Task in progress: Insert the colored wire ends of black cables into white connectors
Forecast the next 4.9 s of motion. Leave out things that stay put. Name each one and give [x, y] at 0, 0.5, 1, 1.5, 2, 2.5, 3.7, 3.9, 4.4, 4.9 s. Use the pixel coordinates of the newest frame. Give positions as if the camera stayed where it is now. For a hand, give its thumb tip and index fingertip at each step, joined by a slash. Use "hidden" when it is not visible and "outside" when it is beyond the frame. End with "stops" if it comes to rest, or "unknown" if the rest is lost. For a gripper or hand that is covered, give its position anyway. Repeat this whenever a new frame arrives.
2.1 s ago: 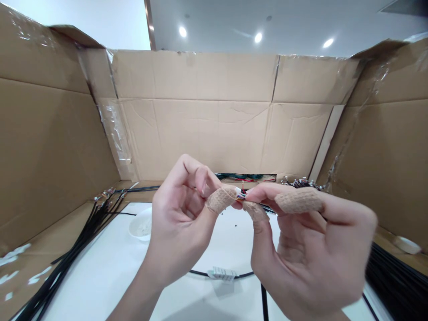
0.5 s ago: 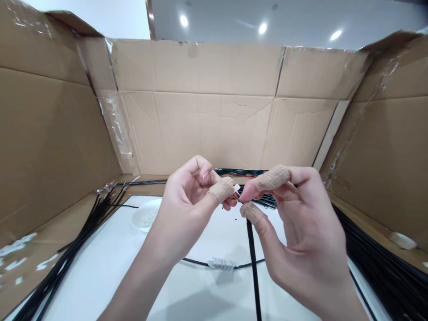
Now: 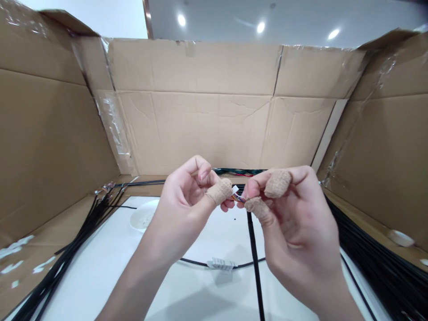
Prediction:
black cable with colored wire ends: [255, 254] [254, 263] [253, 273] [251, 258] [263, 299] [253, 260] [257, 257] [254, 257] [263, 260] [263, 268]
small white connector: [235, 189] [242, 201] [239, 199] [235, 193] [240, 194] [234, 187] [240, 183] [238, 182] [243, 183] [241, 187]
left hand: [234, 186]/[204, 189] [237, 193]/[207, 200] [236, 194]/[206, 197] [234, 189]/[206, 196] [236, 189]/[210, 198] [233, 182]/[203, 189] [234, 178]/[217, 184] [233, 176]/[220, 184] [237, 180]/[226, 193] [241, 184]/[255, 184]
right hand: [253, 201]/[275, 206] [256, 211]/[279, 253] [249, 219]/[260, 229] [251, 212]/[276, 213] [253, 210]/[272, 220] [260, 186]/[269, 188] [248, 194]/[260, 186] [247, 193]/[261, 186] [251, 195]/[276, 191] [249, 202]/[269, 194]

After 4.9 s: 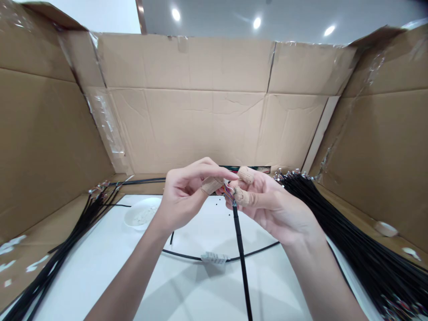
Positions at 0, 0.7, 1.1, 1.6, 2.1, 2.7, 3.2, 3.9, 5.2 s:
black cable with colored wire ends: [242, 257] [240, 259] [244, 264] [248, 261] [251, 261] [247, 264] [249, 261] [258, 269] [261, 257]
small white connector: [225, 182] hidden hidden hidden hidden hidden [229, 191] [237, 200] [227, 189]
left hand: [226, 180]/[238, 179] [226, 187]/[235, 187] [237, 192]/[250, 196] [241, 192]/[251, 192] [242, 198]/[251, 195] [242, 215]/[247, 215] [249, 213]/[256, 194] [253, 221]/[262, 212] [260, 218]/[246, 194]
right hand: [229, 195]/[254, 189] [241, 175]/[255, 177] [243, 202]/[261, 191] [252, 196]/[288, 180] [250, 190]/[276, 187] [246, 200]/[280, 200] [264, 192]/[275, 163] [253, 210]/[254, 164] [257, 208]/[280, 167]

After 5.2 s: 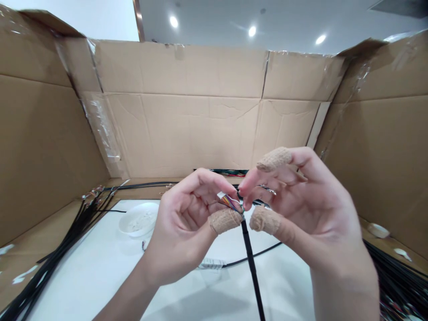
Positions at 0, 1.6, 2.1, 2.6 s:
black cable with colored wire ends: [251, 263] [234, 280] [239, 269] [238, 277]
small white connector: [221, 195] [216, 226] [223, 227] [219, 222]
left hand: [252, 224]/[239, 200] [222, 208]/[219, 242] [227, 213]/[224, 237] [216, 207]/[215, 240]
right hand: [249, 215]/[269, 175] [242, 221]/[244, 278] [238, 244]/[250, 286] [238, 237]/[267, 252]

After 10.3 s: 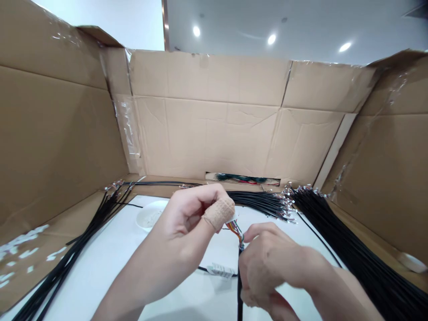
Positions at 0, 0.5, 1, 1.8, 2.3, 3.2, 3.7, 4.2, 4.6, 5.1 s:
black cable with colored wire ends: [240, 281] [245, 275] [254, 275] [263, 275] [273, 271] [274, 277] [265, 273] [264, 284] [265, 312] [260, 316]
small white connector: [233, 217] [235, 208] hidden hidden hidden [252, 218] [248, 216] [245, 215] [243, 213] [244, 209]
left hand: [232, 197]/[225, 235] [238, 191]/[230, 224] [232, 218]/[238, 219] [230, 228]/[246, 233] [236, 221]/[261, 228] [255, 218]/[266, 204] [243, 208]/[264, 215] [236, 209]/[260, 217] [243, 213]/[270, 224] [242, 207]/[266, 204]

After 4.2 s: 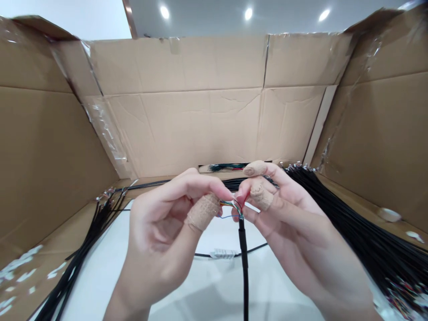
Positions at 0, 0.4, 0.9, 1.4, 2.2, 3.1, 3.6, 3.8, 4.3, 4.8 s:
black cable with colored wire ends: [245, 264] [246, 289] [244, 292] [243, 290] [229, 282] [261, 287] [268, 284] stops
small white connector: [225, 202] [221, 201] [224, 197] [222, 206] [212, 199] [238, 215] [246, 219] [247, 219] stops
left hand: [216, 198]/[236, 203] [224, 201]/[247, 208] [223, 195]/[243, 189] [220, 212]/[253, 206] [218, 203]/[235, 200] [245, 214]/[260, 215] [249, 220]/[265, 216] [249, 219]/[267, 220] [249, 216]/[265, 218] [251, 216]/[274, 221]
right hand: [253, 187]/[256, 176] [248, 196]/[254, 174] [241, 201]/[245, 183] [231, 191]/[248, 190] [232, 202]/[261, 203] [264, 234]/[320, 247] [266, 225]/[307, 267] [265, 233]/[313, 267] [273, 249]/[305, 254] [270, 248]/[312, 262]

